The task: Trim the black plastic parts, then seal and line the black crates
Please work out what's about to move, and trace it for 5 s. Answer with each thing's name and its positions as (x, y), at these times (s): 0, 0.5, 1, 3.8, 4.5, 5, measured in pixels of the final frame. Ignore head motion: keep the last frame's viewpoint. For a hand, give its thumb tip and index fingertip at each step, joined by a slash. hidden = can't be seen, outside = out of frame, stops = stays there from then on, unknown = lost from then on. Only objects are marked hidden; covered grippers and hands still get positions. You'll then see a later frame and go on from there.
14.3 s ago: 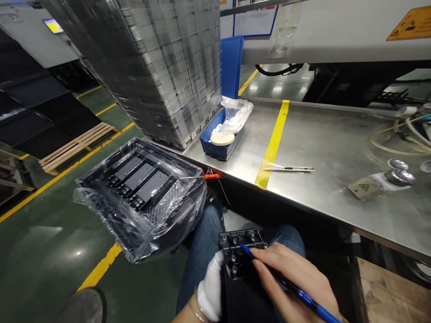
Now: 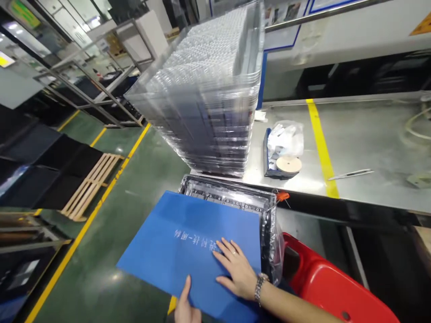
blue divider sheet with white lettering: (197, 249) (223, 225) (220, 218) (217, 230) stops
clear plastic liner bag: (246, 202) (246, 202) (246, 202) hidden hidden (219, 227)
left hand: (188, 275)/(187, 270) (213, 260)/(213, 267) (195, 229)/(193, 215) unknown
right hand: (217, 280)/(210, 254) (237, 241)/(233, 229) (240, 239)/(246, 223) unknown

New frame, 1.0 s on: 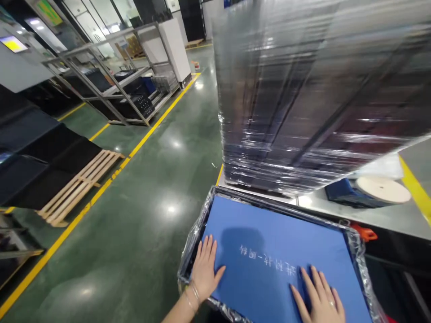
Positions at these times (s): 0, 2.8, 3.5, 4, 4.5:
blue divider sheet with white lettering: (277, 260) (281, 285) stops
clear plastic liner bag: (358, 260) hidden hidden (270, 272) (268, 266)

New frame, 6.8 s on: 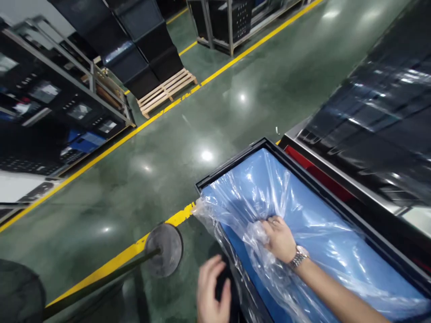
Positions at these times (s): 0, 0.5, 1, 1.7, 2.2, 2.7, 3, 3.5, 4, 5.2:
clear plastic liner bag: (263, 235) (261, 239) (282, 238) (271, 235) (258, 236) (269, 238) (267, 235) (269, 230) (273, 227) (261, 225)
left hand: (229, 282)/(229, 268) (195, 280)/(189, 299) (303, 241)/(299, 254) (241, 222)/(243, 239) (246, 236)/(250, 237) (269, 238)/(268, 227) (271, 237)/(248, 238) (259, 236)/(258, 226) (261, 224)/(246, 233) (237, 237)/(230, 240)
right hand: (266, 239)/(255, 227) (263, 234)/(259, 228) (279, 244)/(272, 242) (275, 227)/(271, 236) (264, 250)/(255, 239) (270, 240)/(269, 243) (279, 241)/(264, 236) (268, 226)/(262, 225) (277, 234)/(284, 247) (250, 235)/(246, 221)

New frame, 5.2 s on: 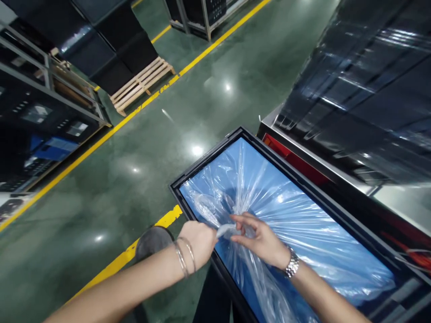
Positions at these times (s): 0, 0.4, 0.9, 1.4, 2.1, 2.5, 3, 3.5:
clear plastic liner bag: (239, 224) (245, 225) (243, 219) (243, 217) (244, 215) (240, 218) (238, 213) (273, 233)
left hand: (218, 239)/(212, 243) (243, 227)/(254, 228) (233, 229)/(236, 235) (236, 222)/(234, 231) (237, 230)/(238, 236) (234, 224)/(236, 228) (223, 211)/(228, 216) outside/(280, 308)
right hand: (230, 236)/(227, 220) (235, 238)/(229, 242) (234, 218)/(239, 227) (244, 230)/(242, 239) (247, 231)/(241, 235) (241, 231)/(242, 229) (233, 230)/(232, 234) outside

